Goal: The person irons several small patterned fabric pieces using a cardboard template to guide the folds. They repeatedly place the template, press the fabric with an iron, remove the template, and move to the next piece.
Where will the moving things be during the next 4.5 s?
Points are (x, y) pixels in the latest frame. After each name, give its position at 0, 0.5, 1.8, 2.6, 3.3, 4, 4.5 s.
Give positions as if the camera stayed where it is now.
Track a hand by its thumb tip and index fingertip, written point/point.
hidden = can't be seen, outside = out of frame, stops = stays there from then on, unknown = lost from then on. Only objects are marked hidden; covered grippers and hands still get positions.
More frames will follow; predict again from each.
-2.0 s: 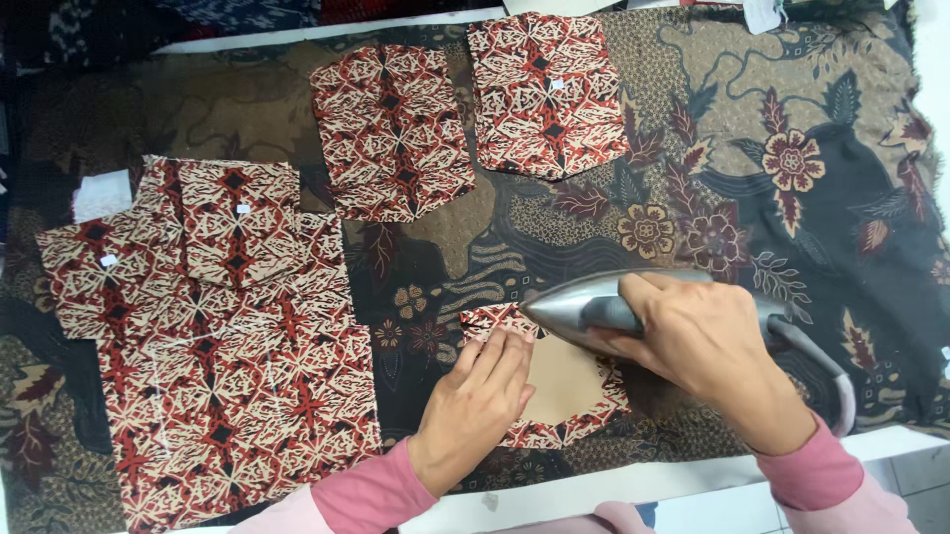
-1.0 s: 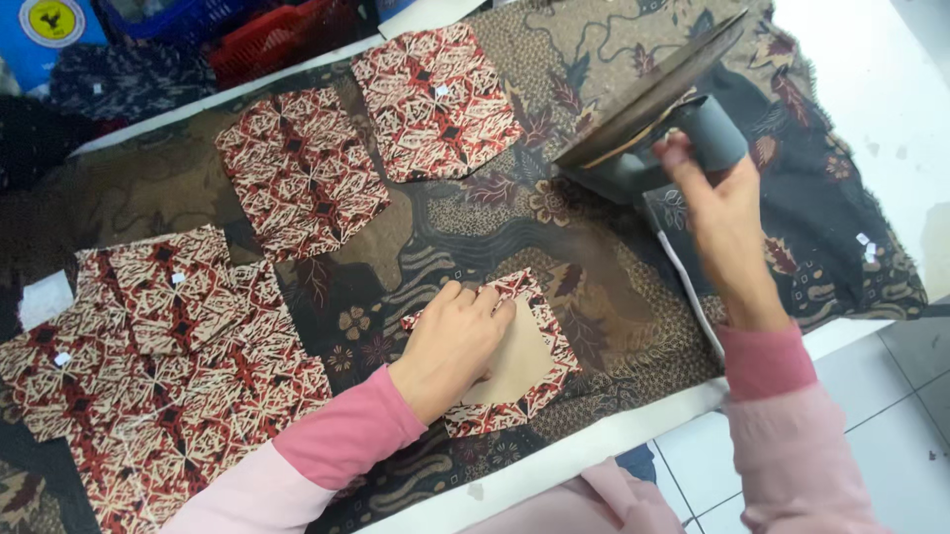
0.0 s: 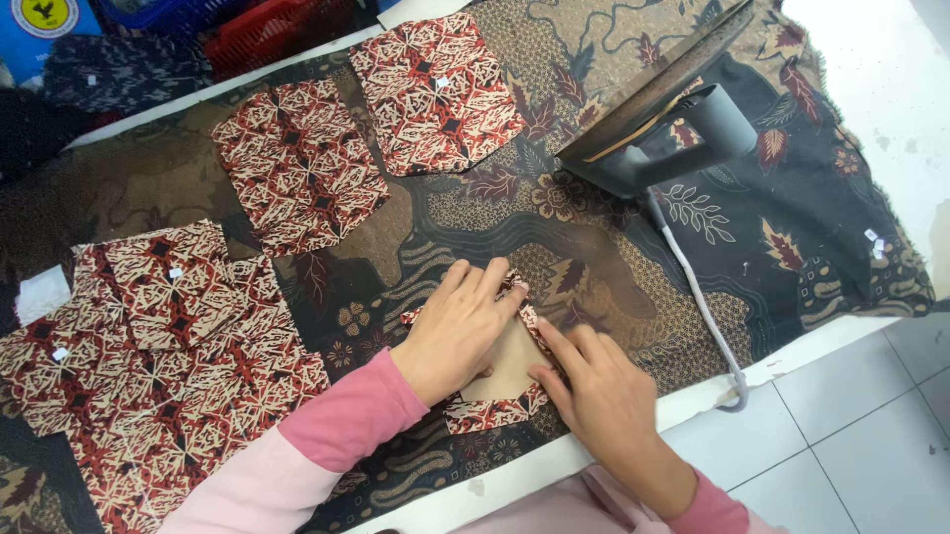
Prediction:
grey clothes iron: (658, 113) (668, 111) (612, 278) (555, 249) (555, 249) (544, 248) (630, 342)
red patterned fabric pocket with folded edges: (490, 356) (492, 352) (490, 361) (477, 345) stops
left hand: (479, 360)/(519, 284) (483, 370)/(511, 289) (477, 364)/(499, 306) (523, 417)/(522, 389) (530, 392)/(524, 381) (501, 392)/(527, 366) (498, 394)/(524, 371)
right hand: (532, 371)/(538, 325) (675, 157)/(709, 128) (575, 292)/(597, 265) (546, 408)/(547, 370) (555, 374)/(548, 359) (505, 269)/(543, 230) (609, 388)/(624, 351)

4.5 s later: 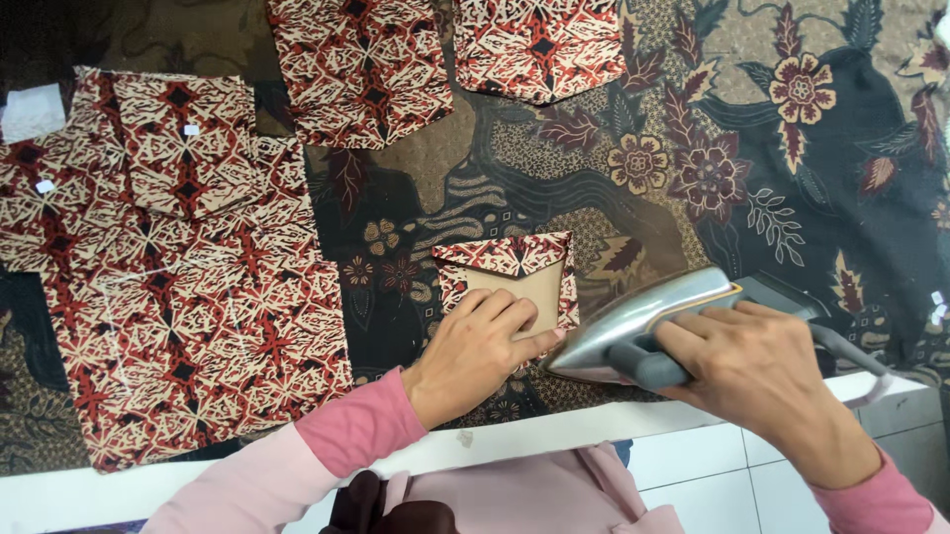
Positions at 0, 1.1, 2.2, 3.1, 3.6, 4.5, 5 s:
grey clothes iron: (675, 334) (648, 359) (765, 119) (755, 115) (755, 115) (612, 315) (540, 299)
tan cardboard pocket template: (527, 297) (527, 297) (515, 264) (512, 247) stops
red patterned fabric pocket with folded edges: (509, 291) (508, 295) (513, 265) (515, 250) (519, 251) (514, 251) (504, 241)
left hand: (523, 354)/(557, 337) (522, 352)/(507, 328) (466, 303)/(454, 276) (481, 317)/(483, 296) (462, 300)/(502, 303) (447, 295)/(502, 269) (401, 263)/(425, 224)
right hand: (642, 376)/(672, 344) (607, 401)/(632, 372) (809, 150)/(778, 162) (536, 311)/(544, 293) (555, 303)/(557, 285) (561, 336)/(613, 312) (481, 328)/(521, 304)

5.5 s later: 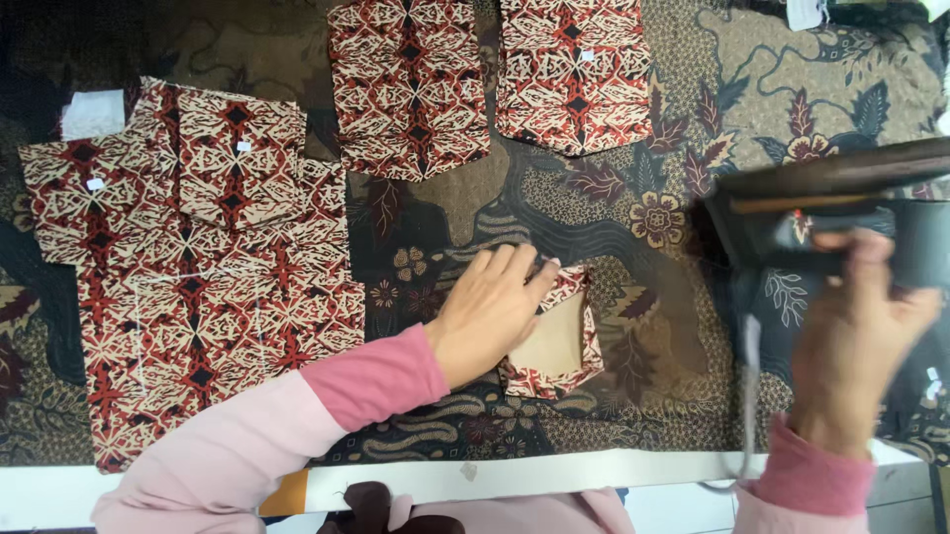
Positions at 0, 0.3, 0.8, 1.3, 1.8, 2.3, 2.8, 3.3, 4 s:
grey clothes iron: (831, 208) (824, 204) (824, 204) (824, 204) (824, 204) (824, 204) (824, 204) (824, 204) (688, 298)
tan cardboard pocket template: (552, 338) (547, 331) (542, 319) (424, 271) (402, 233) stops
left hand: (531, 314)/(551, 259) (525, 285)/(547, 263) (519, 282)/(517, 248) (458, 238)/(460, 196) (492, 285)/(505, 274) (486, 310)/(482, 293) (558, 312)/(579, 285) (558, 334)/(579, 306) (545, 336)/(568, 303)
right hand: (872, 239)/(867, 239) (711, 293)/(739, 286) (601, 343)/(629, 294) (580, 288)/(586, 275) (553, 310)/(537, 282) (542, 325)/(535, 284) (623, 313)/(620, 292) (614, 321)/(596, 295) (666, 305)/(708, 284)

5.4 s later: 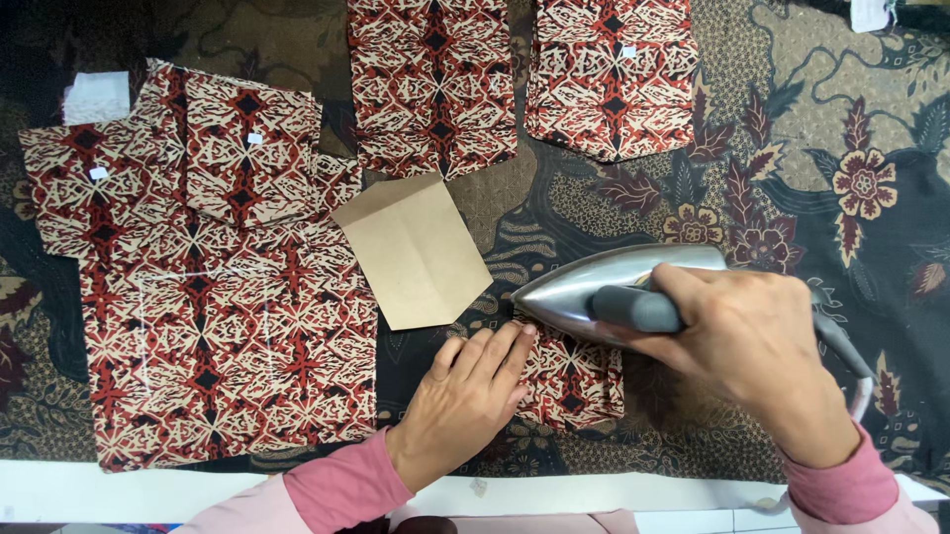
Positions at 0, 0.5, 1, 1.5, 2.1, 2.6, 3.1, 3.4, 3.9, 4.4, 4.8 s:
grey clothes iron: (653, 300) (618, 296) (912, 176) (760, 221) stops
red patterned fabric pocket with folded edges: (564, 374) (583, 373) (583, 367) (575, 369) (534, 404) (442, 377) (414, 366) (208, 201) (202, 126) (203, 129) (213, 133)
left hand: (522, 386)/(526, 327) (565, 404)/(589, 377) (601, 356)/(602, 345) (623, 314)/(651, 306) (506, 368)/(522, 353) (368, 339)/(358, 286) (361, 336)/(349, 283) (138, 139)/(87, 72) (153, 57)/(117, 25) (223, 109)/(217, 54) (247, 120)/(232, 42)
right hand: (618, 333)/(667, 300) (564, 334)/(603, 298) (924, 173)/(889, 183) (613, 434)/(626, 408) (669, 333)/(669, 317) (481, 331)/(511, 301) (484, 325)/(481, 284) (311, 145)/(323, 138) (264, 115)/(313, 35) (269, 127)/(264, 72) (279, 129)/(283, 58)

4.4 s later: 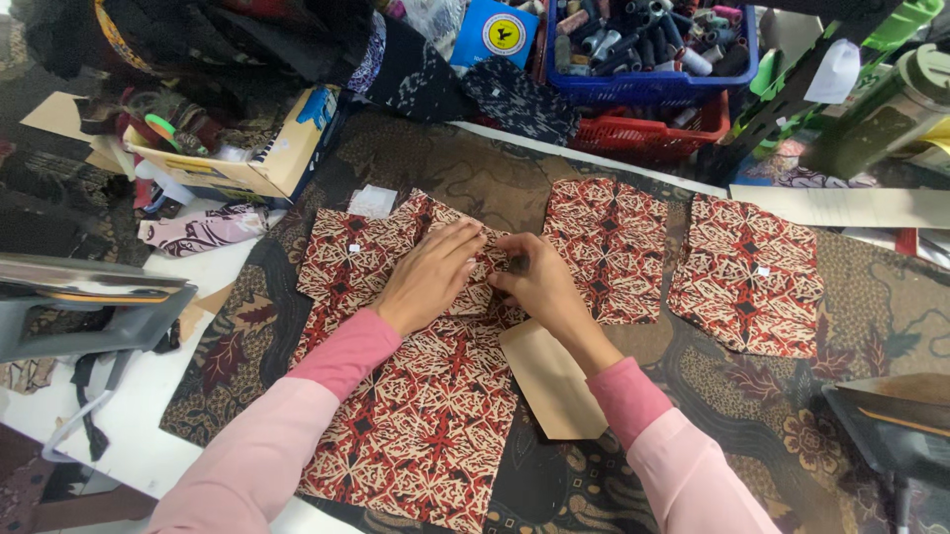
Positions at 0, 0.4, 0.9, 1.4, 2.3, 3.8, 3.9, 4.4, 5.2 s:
tan cardboard pocket template: (554, 381) (554, 381) (554, 381) (554, 381) (554, 381) (554, 381) (554, 381) (554, 365) outside
flat red patterned fabric pocket piece: (748, 276) (748, 276) (748, 276) (748, 276) (751, 265) (707, 457) (714, 458) (683, 466) (684, 491)
left hand: (472, 261)/(481, 232) (480, 271)/(493, 229) (487, 272)/(502, 232) (501, 280)/(503, 223) (617, 508)/(614, 447) outside/(686, 512) (607, 512)/(632, 475) (554, 437)/(558, 417) (625, 533)/(621, 449)
right hand: (491, 278)/(500, 247) (495, 281)/(512, 242) (482, 305)/(514, 259) (670, 311)/(691, 281) (763, 333)/(760, 323) outside/(694, 507) outside/(688, 506) outside/(657, 520) (740, 523)/(761, 480)

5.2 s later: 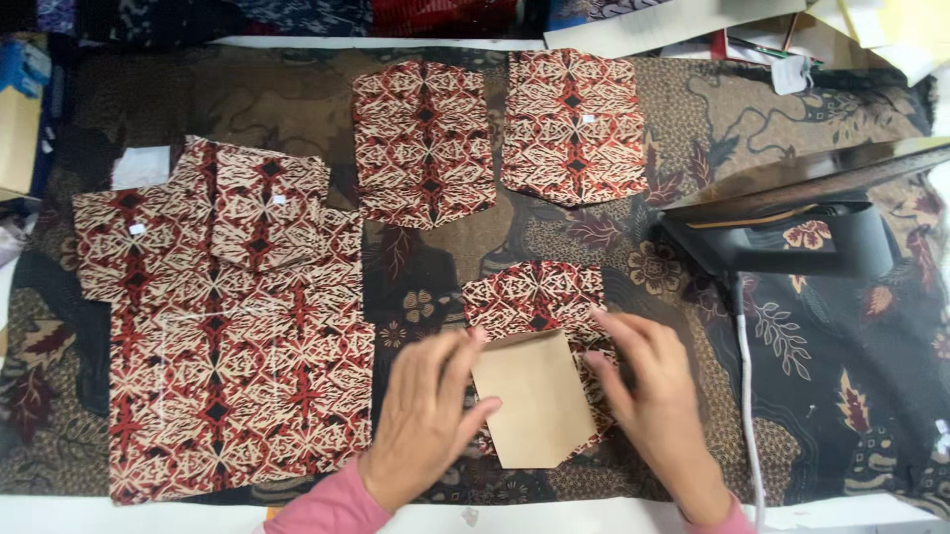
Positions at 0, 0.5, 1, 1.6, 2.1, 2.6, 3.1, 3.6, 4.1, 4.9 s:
tan cardboard pocket template: (531, 400) (545, 411) (530, 367) (533, 366) (532, 365) (529, 363) (530, 363) (530, 362) (532, 362) (537, 366)
left hand: (494, 406)/(472, 333) (497, 422)/(489, 293) (496, 413)/(495, 316) (497, 417)/(487, 308) stops
right hand: (591, 357)/(600, 314) (595, 363)/(589, 341) (582, 334)/(578, 313) (561, 375)/(573, 315) (561, 376)/(575, 317) (569, 384)/(588, 303) (572, 386)/(592, 300) (574, 382)/(593, 299) (575, 381)/(581, 308) (575, 384)/(578, 314)

